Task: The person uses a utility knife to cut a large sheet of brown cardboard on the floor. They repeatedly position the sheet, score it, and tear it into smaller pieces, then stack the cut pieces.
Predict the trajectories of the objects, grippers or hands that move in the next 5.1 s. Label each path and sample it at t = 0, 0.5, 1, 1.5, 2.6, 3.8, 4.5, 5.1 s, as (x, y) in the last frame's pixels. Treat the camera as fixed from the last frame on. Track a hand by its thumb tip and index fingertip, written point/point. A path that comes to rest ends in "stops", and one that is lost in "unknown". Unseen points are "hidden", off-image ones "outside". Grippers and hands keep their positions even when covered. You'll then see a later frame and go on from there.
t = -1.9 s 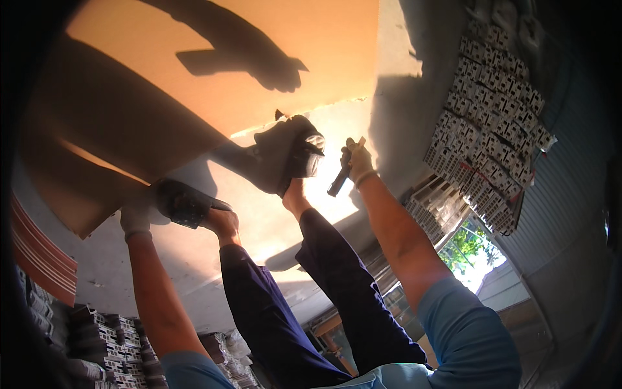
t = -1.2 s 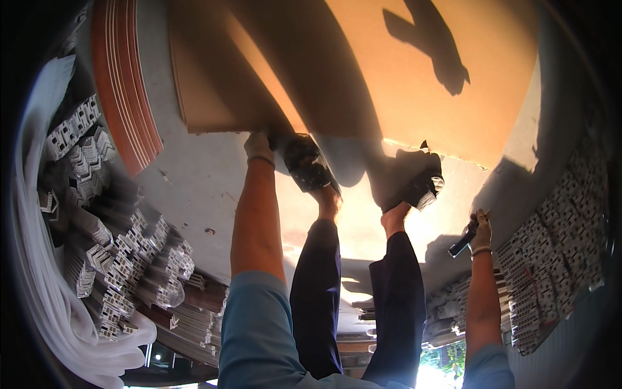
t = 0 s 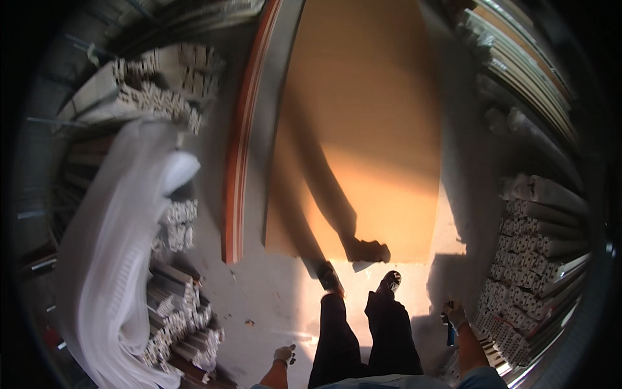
blue utility knife: (451, 329) (470, 281) (489, 117) (463, 63) outside outside (422, 2) outside
left hand: (293, 346)/(295, 347) (283, 206)/(285, 213) (300, 132)/(300, 143) outside outside outside outside outside
right hand: (445, 304)/(444, 306) (465, 256)/(463, 257) (475, 95)/(475, 95) (460, 62)/(460, 65) outside outside (417, 0)/(419, 2) outside

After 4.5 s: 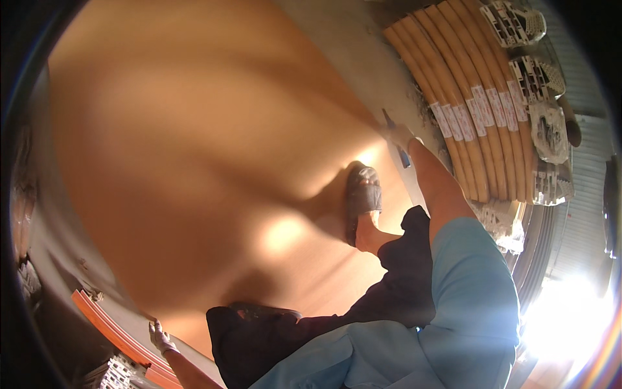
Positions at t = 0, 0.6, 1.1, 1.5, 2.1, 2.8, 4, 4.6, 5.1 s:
blue utility knife: (398, 144) (265, 139) (165, 302) (171, 308) (191, 290) (241, 250) (402, 101) (387, 91) (258, 211)
left hand: (154, 319)/(149, 320) (163, 311)/(157, 312) (164, 310)/(157, 312) (167, 312)/(159, 311) (167, 314)/(161, 311) (215, 252)/(200, 241) (200, 262)/(189, 254) (231, 260)/(198, 249) (185, 278)/(160, 281)
right hand: (379, 135)/(383, 136) (253, 148)/(248, 136) (168, 305)/(163, 297) (172, 308)/(170, 302) (200, 287)/(197, 283) (253, 248)/(243, 244) (396, 107)/(400, 110) (378, 95)/(384, 95) (262, 215)/(252, 205)

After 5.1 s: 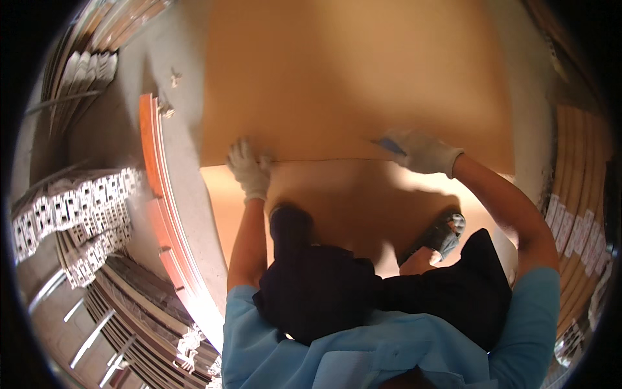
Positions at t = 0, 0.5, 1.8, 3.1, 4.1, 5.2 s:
blue utility knife: (391, 147) (281, 163) (456, 168) (414, 165) (524, 179) (520, 161)
long brown cardboard sheet: (355, 78) (348, 82) (359, 81) (363, 76) (369, 56) (361, 65)
long silver metal bar: hidden hidden hidden (355, 155) (397, 154) (388, 154)
left hand: (267, 152)/(243, 137) (190, 142)/(194, 142) (206, 154)/(207, 149) (348, 149)/(356, 157) (330, 126)/(335, 128) (320, 160)/(316, 149)
right hand: (393, 152)/(388, 138) (289, 170)/(287, 159) (458, 171)/(458, 164) (423, 175)/(426, 169) (517, 181)/(519, 184) (513, 158)/(511, 165)

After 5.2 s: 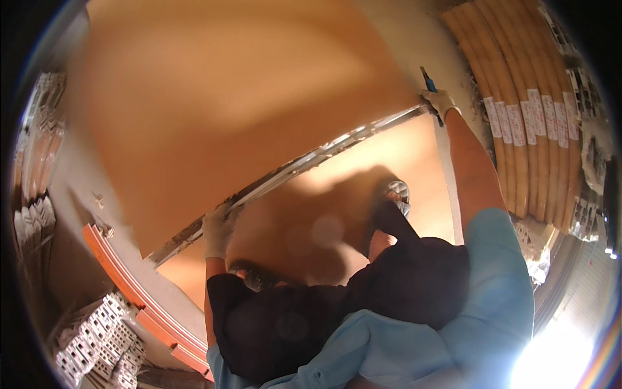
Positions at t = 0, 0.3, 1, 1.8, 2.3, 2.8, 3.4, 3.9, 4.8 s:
blue utility knife: (431, 89) (431, 95) (433, 93) (440, 106) (438, 110) (436, 107) (406, 72) (460, 144) hidden
long brown cardboard sheet: (238, 97) (238, 106) (232, 99) (232, 99) (232, 99) (232, 99) (225, 98) (196, 65) hidden
long silver metal bar: (299, 165) (290, 174) (282, 177) (280, 195) (294, 180) (301, 178) (276, 192) (276, 192) hidden
left hand: (239, 210)/(232, 202) (236, 205)/(225, 195) (238, 207)/(232, 202) (241, 219)/(235, 213) (237, 214)/(234, 212) (234, 213)/(225, 204) (171, 207)/(181, 199) (139, 171)/(136, 158) unknown
right hand: (423, 91)/(426, 99) (421, 93)/(424, 104) (421, 93)/(422, 101) (429, 101)/(433, 108) (425, 108)/(431, 115) (425, 107)/(432, 112) (396, 70)/(400, 75) (454, 108)/(453, 103) unknown

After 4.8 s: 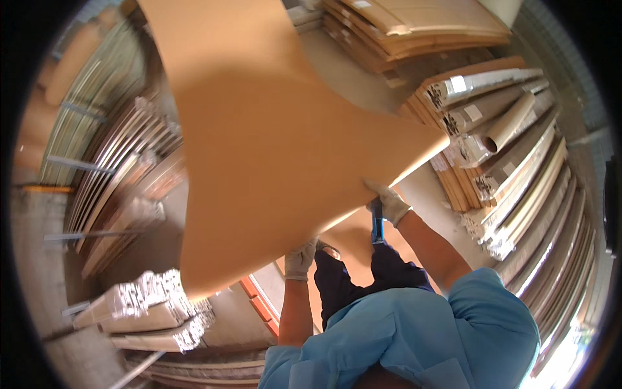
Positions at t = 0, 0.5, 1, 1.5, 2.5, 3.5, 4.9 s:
blue utility knife: (377, 220) (418, 277) (449, 320) (452, 367) outside outside (455, 376)
long brown cardboard sheet: (272, 141) (298, 148) (296, 205) (356, 292) outside outside (408, 368)
left hand: (301, 236)/(303, 225) (336, 286)/(348, 272) (361, 351)/(360, 342) outside outside outside outside
right hand: (369, 179)/(363, 185) (413, 241)/(411, 250) (458, 294)/(451, 297) (464, 356)/(458, 355) outside outside (456, 371)/(457, 372)

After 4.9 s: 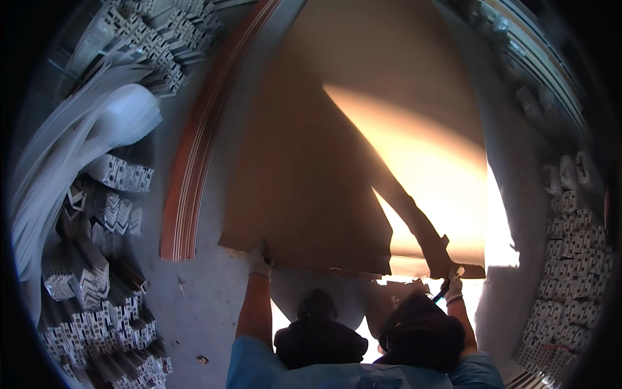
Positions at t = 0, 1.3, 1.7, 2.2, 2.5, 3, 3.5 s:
blue utility knife: (442, 292) (430, 299) (437, 307) (446, 284) (446, 278) (487, 304) (550, 346)
long brown cardboard sheet: (360, 146) (375, 179) (375, 166) (372, 152) (350, 170) (374, 146) (374, 146)
left hand: (260, 237)/(258, 235) (255, 245)/(252, 243) (258, 249)/(258, 248) (258, 258)/(259, 255) (264, 258)/(263, 262) (265, 296)/(263, 302) (245, 349)/(250, 349)
right hand: (451, 266)/(451, 274) (442, 267)/(439, 273) (463, 289)/(453, 296) (464, 259)/(457, 267) (460, 251)/(453, 258) (475, 286)/(475, 287) (547, 338)/(544, 327)

